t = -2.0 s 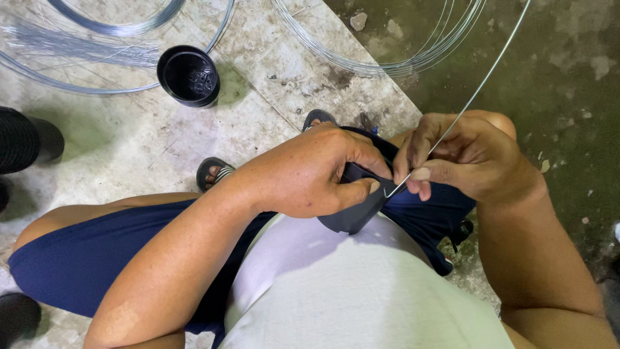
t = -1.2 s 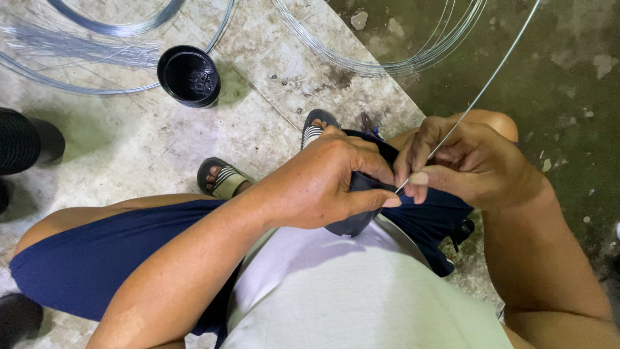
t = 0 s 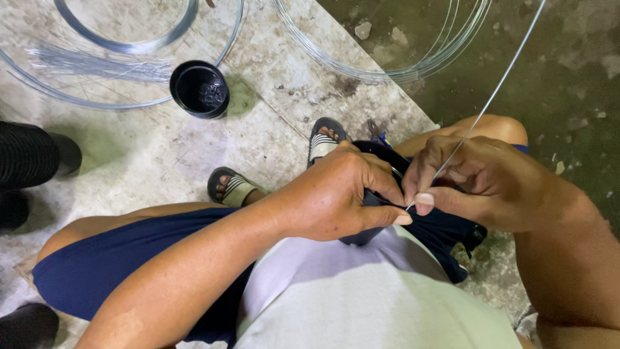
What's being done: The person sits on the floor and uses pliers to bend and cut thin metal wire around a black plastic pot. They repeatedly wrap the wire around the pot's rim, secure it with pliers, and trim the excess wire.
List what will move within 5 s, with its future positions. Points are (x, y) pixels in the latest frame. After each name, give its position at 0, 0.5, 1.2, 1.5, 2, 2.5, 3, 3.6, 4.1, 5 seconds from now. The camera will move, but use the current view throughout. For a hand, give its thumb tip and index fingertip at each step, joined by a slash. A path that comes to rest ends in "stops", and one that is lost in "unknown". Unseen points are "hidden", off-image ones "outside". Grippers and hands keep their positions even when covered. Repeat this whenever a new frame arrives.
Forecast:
black plastic pot: (371, 201) (376, 199) (358, 205) (347, 198) (380, 177) (394, 161) (394, 163) (397, 164) (395, 165) (383, 164)
long metal wire strand: (489, 101) (497, 100) (462, 113) (446, 117) (415, 137) (404, 95) (402, 105) (396, 106) hidden hidden
left hand: (404, 225)/(402, 210) (400, 225)/(403, 211) (363, 200)/(383, 188) (344, 194)/(354, 180) (358, 150)/(367, 132) (371, 115)/(389, 100) (368, 114)/(388, 103) (377, 115)/(394, 103) (395, 127)/(392, 116) (393, 132)/(393, 121)
right hand: (424, 205)/(425, 204) (418, 186)/(431, 182) (395, 191)/(395, 188) (368, 192)/(373, 182) (392, 134)/(393, 127) (419, 103)/(416, 95) (418, 112)/(412, 104) (407, 112)/(404, 103) (408, 130)/(407, 118) (406, 139)/(413, 130)

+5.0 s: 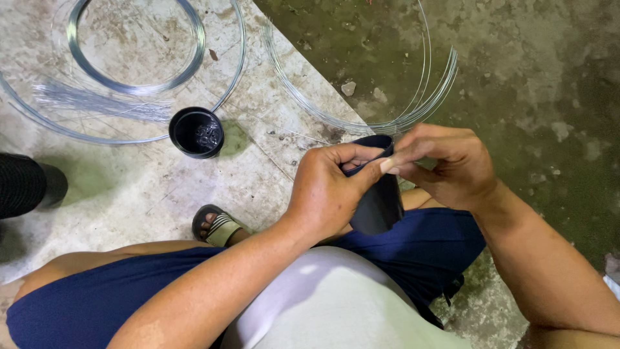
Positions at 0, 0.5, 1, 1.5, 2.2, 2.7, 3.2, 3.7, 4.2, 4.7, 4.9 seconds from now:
black plastic pot: (376, 192) (339, 190) (277, 158) (132, 96) (220, 130) (242, 142) (296, 150) (311, 158) (312, 177) (319, 191) (317, 194)
long metal wire strand: hidden hidden (347, 84) outside (324, 12) (306, 41) (388, 53) (263, 108) (316, 155) (326, 127) (327, 133)
blue-handled pliers: (362, 183) (362, 183) (362, 183) (362, 183) (362, 183) (362, 183) (362, 183) (362, 183) (362, 183) (350, 184) (348, 187)
left hand: (384, 165)/(383, 156) (367, 162)/(359, 153) (278, 121)/(277, 113) (21, 60)/(84, 60) (167, 102)/(189, 94) (193, 112)/(213, 106) (247, 135)/(257, 130) (299, 155)/(298, 153) (313, 192)/(315, 186) (323, 213)/(325, 200) (320, 222)/(322, 204)
right hand: (394, 172)/(399, 164) (377, 156)/(379, 148) (401, 54)/(398, 49) (364, 118)/(357, 119) (375, 158)/(364, 157) (355, 174)/(344, 173) (343, 128)/(339, 119) (341, 146)/(335, 146) (356, 162)/(358, 158) (346, 209)/(352, 202) (352, 210)/(355, 201)

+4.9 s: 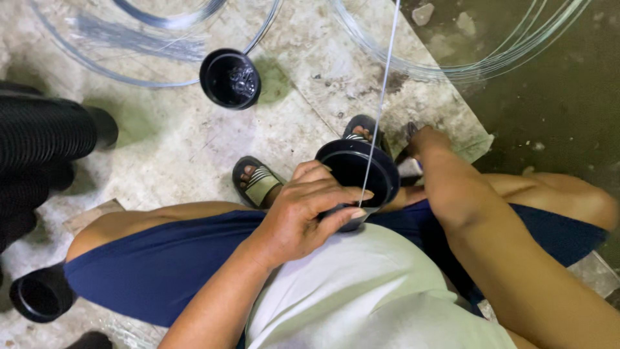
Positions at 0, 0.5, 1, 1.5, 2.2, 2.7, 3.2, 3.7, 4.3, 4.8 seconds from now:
black plastic pot: (358, 180) (360, 177) (364, 177) (367, 177) (366, 178) (368, 179) (367, 181) (366, 181) (370, 193) (371, 194)
long metal wire strand: (384, 92) (391, 102) (377, 115) (384, 119) (392, 119) (396, 120) (368, 119) (322, 108) (338, 109) (333, 113)
blue-handled pliers: (411, 136) (432, 100) (436, 184) (423, 197) (425, 193) (422, 192) (419, 199) (424, 203) (435, 203) (432, 199)
left hand: (358, 218)/(363, 196) (358, 223)/(356, 208) (362, 228)/(363, 212) (362, 228)/(364, 212) (363, 230)/(365, 215) (364, 232)/(368, 216) (366, 230)/(365, 210) (369, 215)/(375, 205) (364, 209)/(361, 207) (363, 216)/(359, 211)
right hand: (414, 152)/(420, 140) (444, 120)/(449, 95) (448, 204)/(448, 182) (449, 213)/(442, 183) (441, 209)/(432, 187) (445, 205)/(454, 185) (451, 205)/(428, 175) (443, 201)/(432, 180) (442, 201)/(436, 180) (465, 196)/(455, 168)

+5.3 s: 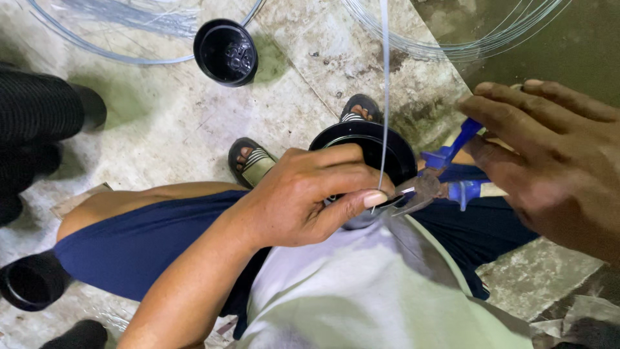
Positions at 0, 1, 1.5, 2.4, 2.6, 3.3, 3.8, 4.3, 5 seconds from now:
black plastic pot: (368, 170) (357, 172) (355, 170) (358, 172) stops
long metal wire strand: (387, 92) (399, 91) (394, 93) (450, 94) (409, 94) (398, 94) stops
blue-handled pliers: (438, 184) (419, 186) (417, 185) (422, 190) (422, 189) (423, 189) (429, 188) (428, 192) (424, 192)
left hand: (375, 200)/(385, 190) (367, 200)/(382, 189) (369, 197)/(374, 189) (372, 202)/(372, 192) (372, 199)/(372, 190) (373, 196)/(371, 187) (373, 195)/(369, 189) stops
right hand: (489, 161)/(478, 143) (464, 170)/(449, 148) (465, 166)/(441, 144) (463, 188)/(473, 159) (466, 191)/(469, 156) (465, 193)/(465, 158) (480, 202)/(462, 162) (470, 195)/(481, 169) (474, 193)/(487, 172)

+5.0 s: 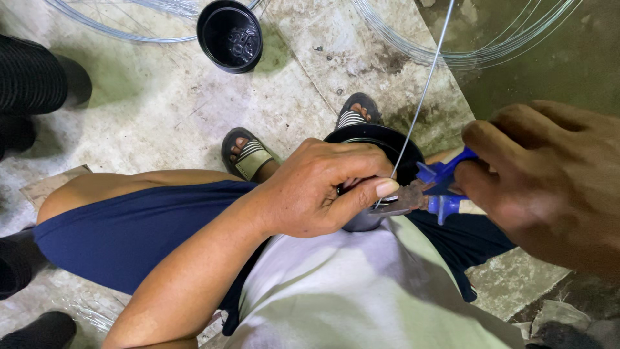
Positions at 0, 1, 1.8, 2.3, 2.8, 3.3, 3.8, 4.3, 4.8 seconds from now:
black plastic pot: (375, 170) (377, 168) (374, 173) (378, 177) (381, 176) (418, 177) (350, 234) (223, 112) (247, 96)
long metal wire strand: (425, 92) (414, 89) (407, 89) (402, 81) (393, 62) outside hidden outside outside
blue-handled pliers: (426, 193) (431, 193) (429, 191) (519, 54) (403, 92) (401, 68) (404, 85) (407, 102) (407, 102)
left hand: (391, 190)/(382, 188) (391, 186)/(372, 190) (387, 186)/(378, 188) (382, 213)/(376, 201) (381, 206)/(371, 195) (399, 224)/(388, 214) (285, 273)/(256, 281) (66, 76)/(110, 98) (207, 58)/(232, 54)
right hand: (477, 196)/(489, 176) (481, 184)/(489, 168) (477, 179)/(486, 160) (533, 82)/(539, 57) (402, 109)/(409, 107) (375, 70)/(387, 50) outside (433, 1)/outside (486, 100)/(509, 68)

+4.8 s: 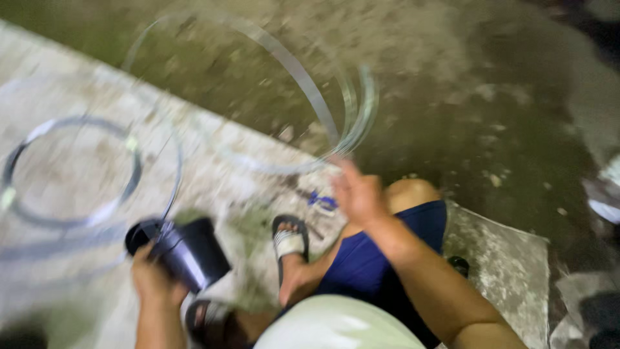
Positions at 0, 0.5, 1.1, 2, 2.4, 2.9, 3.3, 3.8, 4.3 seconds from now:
black plastic pot: (192, 254) (254, 266) (254, 279) (260, 275) (261, 277) (259, 278) (258, 282) stops
long metal wire strand: (254, 34) (318, 107) (290, 105) (313, 136) (317, 137) (269, 160) (267, 174) stops
left hand: (151, 245)/(170, 232) (211, 247)/(229, 209) (223, 233)/(208, 214) (258, 268)/(256, 250) (257, 271)/(260, 254) (260, 273)/(262, 253) (262, 279)/(262, 256) (263, 282)/(262, 263) (265, 283)/(261, 264)
right hand: (333, 178)/(332, 156) (294, 209)/(292, 179) (264, 234)/(254, 216) (314, 200)/(313, 201) (314, 192)/(318, 181) (289, 232)/(283, 220) (278, 246)/(269, 233) stops

